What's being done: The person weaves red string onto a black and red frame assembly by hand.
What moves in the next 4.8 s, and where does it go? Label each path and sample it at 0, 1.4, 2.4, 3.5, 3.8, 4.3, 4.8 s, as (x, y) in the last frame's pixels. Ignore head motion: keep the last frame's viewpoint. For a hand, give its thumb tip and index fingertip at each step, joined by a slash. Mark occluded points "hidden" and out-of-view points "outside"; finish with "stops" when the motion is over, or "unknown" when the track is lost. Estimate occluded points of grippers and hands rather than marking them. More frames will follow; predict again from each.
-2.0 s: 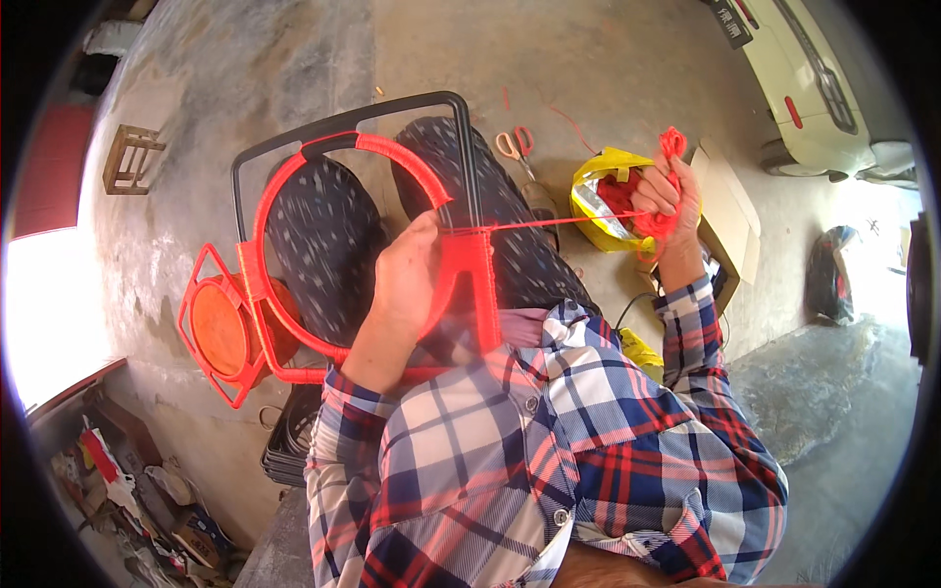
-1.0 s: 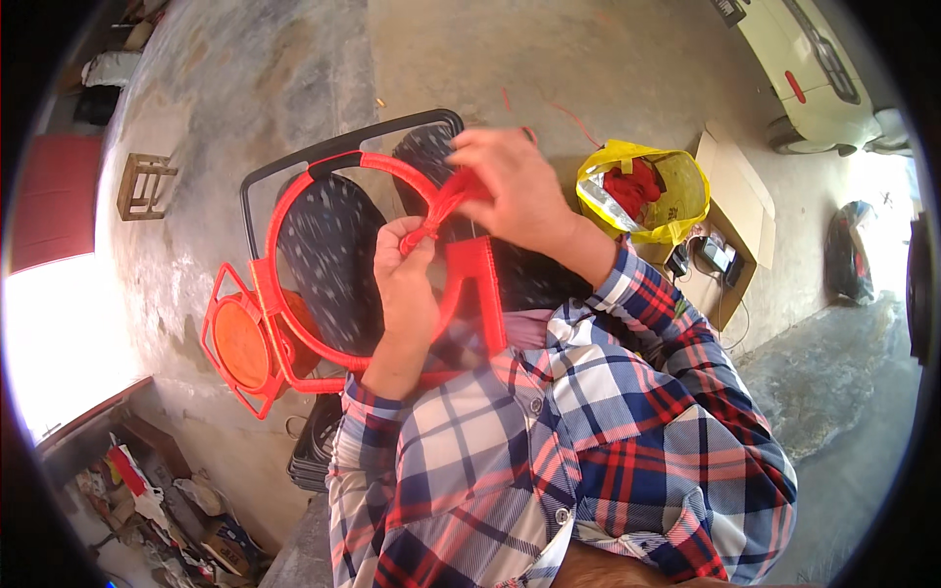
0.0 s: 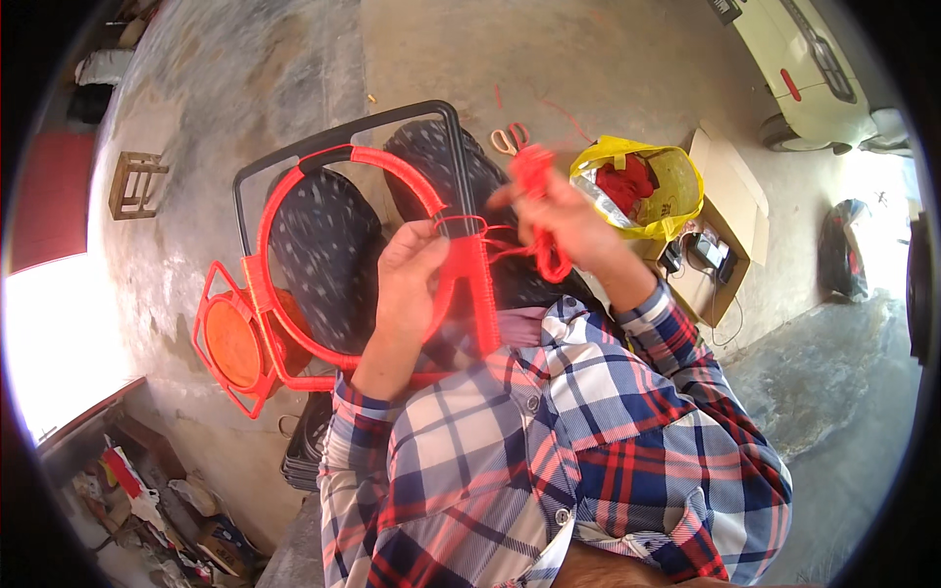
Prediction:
bundle of red string: (540, 209) (428, 238) (564, 201) (542, 229) (548, 213) (431, 200) (408, 187)
left hand: (438, 243)/(445, 227) (406, 233)/(413, 228) (416, 238)/(449, 198) (420, 249)/(440, 230) (423, 253)/(430, 248) (423, 237)/(419, 217) (465, 241)/(485, 237)
right hand: (524, 202)/(520, 189) (466, 218)/(458, 163) (562, 180)/(547, 173) (528, 247)/(533, 250) (542, 224)/(546, 214) (452, 191)/(444, 161) (471, 245)/(473, 224)

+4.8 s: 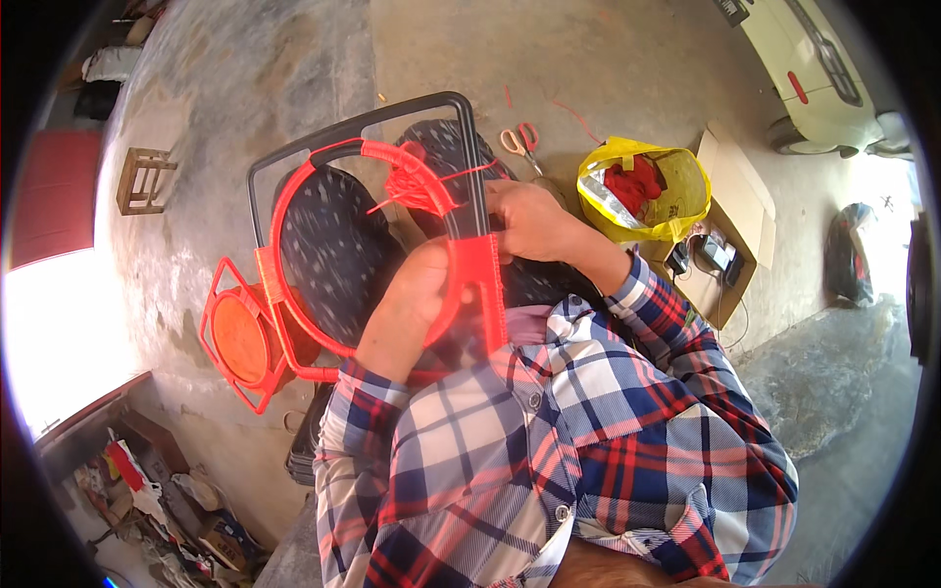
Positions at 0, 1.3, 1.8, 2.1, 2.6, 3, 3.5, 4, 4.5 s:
bundle of red string: (416, 185) (609, 169) (701, 168) (548, 253) (436, 235) (544, 240) (613, 183) (577, 229) (453, 224)
left hand: (471, 239)/(491, 235) (455, 242)/(459, 223) (451, 240)/(455, 231) (414, 222)/(443, 197) (403, 227)/(416, 225) (403, 224)/(417, 215) (422, 216)/(453, 194) (434, 238)/(462, 205) (411, 220)/(417, 196)
right hand: (478, 244)/(480, 223) (582, 169)/(583, 159) (707, 151)/(685, 144) (554, 247)/(544, 230) (480, 209)/(472, 168) (561, 236)/(569, 220) (604, 169)/(585, 158) (553, 225)/(565, 235) (463, 220)/(442, 199)

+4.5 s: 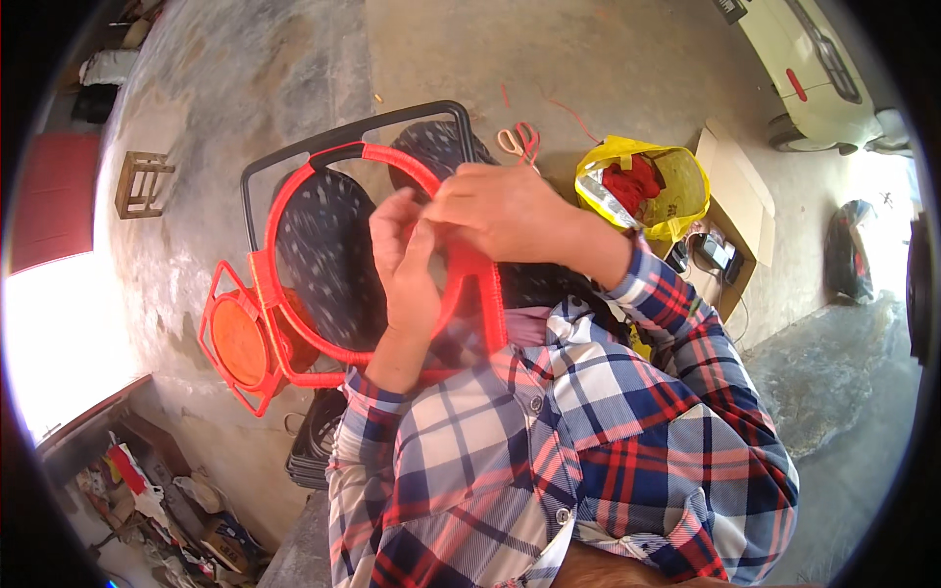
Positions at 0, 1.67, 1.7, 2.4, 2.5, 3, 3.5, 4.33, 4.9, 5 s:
bundle of red string: (453, 225) (650, 154) (679, 148) (502, 253) (431, 227) (560, 217) (537, 238) (541, 176) (410, 215) (414, 213)
left hand: (411, 221)/(416, 197) (436, 235)/(442, 226) (429, 235)/(436, 224) (418, 235)/(430, 233) (401, 231)/(414, 233) (406, 225)/(420, 211) (430, 247)/(461, 211) (423, 234)/(446, 214) (449, 249)/(450, 218) (452, 250)/(456, 223)
right hand: (462, 221)/(442, 201) (624, 156)/(618, 149) (668, 136)/(665, 137) (492, 227)/(485, 165) (485, 221)/(477, 172) (580, 216)/(589, 213) (524, 232)/(518, 234) (541, 180)/(538, 169) (490, 239)/(494, 222) (492, 238)/(494, 221)

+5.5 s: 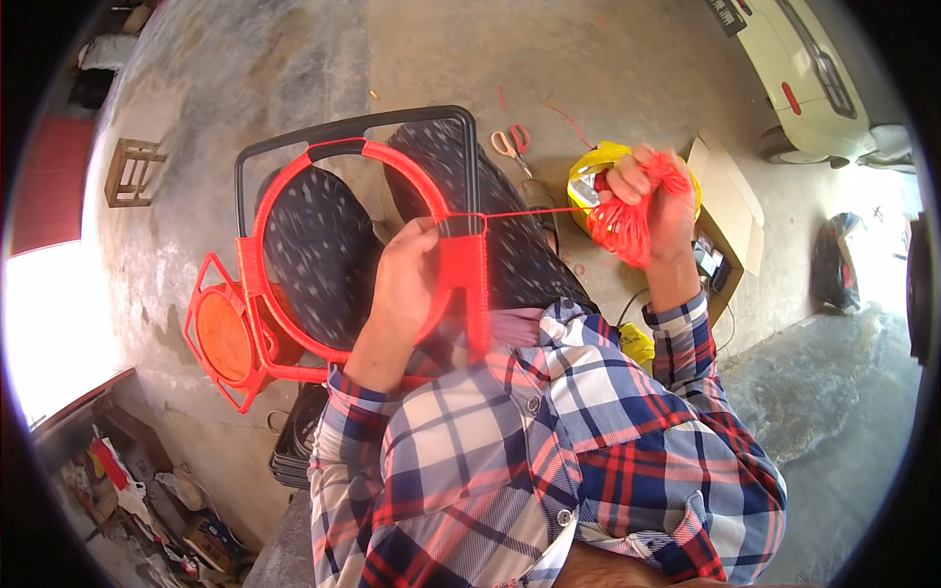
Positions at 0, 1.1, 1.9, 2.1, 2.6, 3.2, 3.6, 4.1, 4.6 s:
bundle of red string: (635, 210) (565, 219) (506, 260) (496, 259) (499, 219) (526, 227) (567, 238) (501, 168) (414, 207)
left hand: (431, 230)/(447, 218) (452, 252)/(444, 236) (443, 239)/(452, 223) (435, 234)/(443, 231) (392, 223)/(413, 232) (429, 239)/(458, 211) (428, 239)/(454, 209) (411, 231)/(428, 203) (440, 243)/(441, 215)
right hand: (683, 156)/(644, 160) (529, 221)/(528, 208) (510, 275)/(496, 246) (482, 241)/(480, 200) (529, 223)/(531, 204) (520, 221)/(512, 222) (542, 246)/(558, 260) (514, 187)/(508, 171) (479, 246)/(479, 225)

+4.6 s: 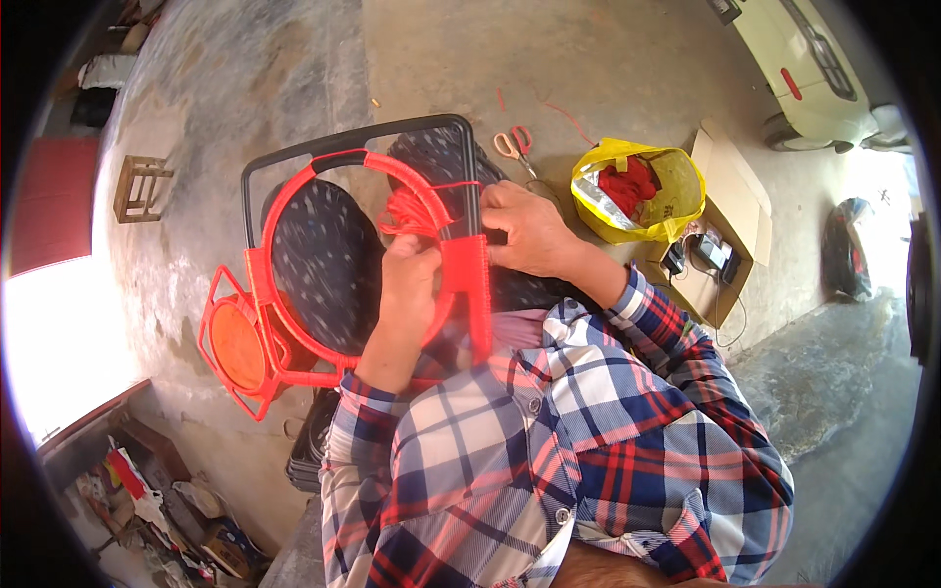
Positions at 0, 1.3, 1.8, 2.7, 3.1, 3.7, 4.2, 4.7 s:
bundle of red string: (415, 213) (534, 265) (687, 176) (498, 265) (451, 227) (608, 183) (576, 219) (466, 193)
left hand: (442, 247)/(442, 220) (452, 246)/(446, 237) (434, 237)/(439, 224) (438, 234)/(443, 228) (407, 237)/(422, 240) (415, 221)/(442, 199) (425, 243)/(447, 215) (404, 226)/(420, 204)
right hand: (480, 249)/(479, 228) (500, 226)/(511, 216) (710, 146)/(706, 128) (472, 234)/(465, 190) (454, 233)/(455, 209) (593, 172)/(580, 170) (554, 228)/(562, 234) (490, 204)/(481, 185)

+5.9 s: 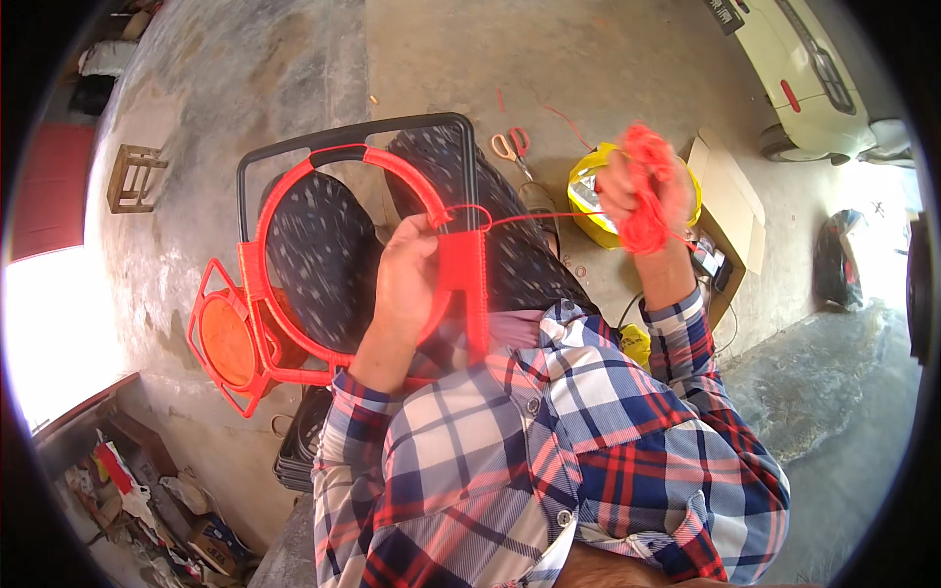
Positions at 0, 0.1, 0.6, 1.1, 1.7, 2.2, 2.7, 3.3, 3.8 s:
bundle of red string: (644, 191) (584, 201) (579, 186) (548, 251) (450, 241) (637, 173) (543, 200) (643, 211) (449, 242)
left hand: (435, 242)/(445, 213) (443, 242)/(448, 221) (443, 238)/(449, 228) (441, 238)/(450, 212) (408, 229)/(423, 240) (412, 217)/(430, 198) (433, 237)/(455, 214) (410, 220)/(427, 207) (418, 230)/(411, 204)
right hand: (665, 161)/(636, 172) (572, 183)/(561, 191) (557, 188)/(559, 182) (559, 253)/(542, 228) (452, 239)/(441, 211) (627, 149)/(616, 142) (520, 206)/(533, 215) (651, 194)/(645, 200) (459, 212)/(442, 190)

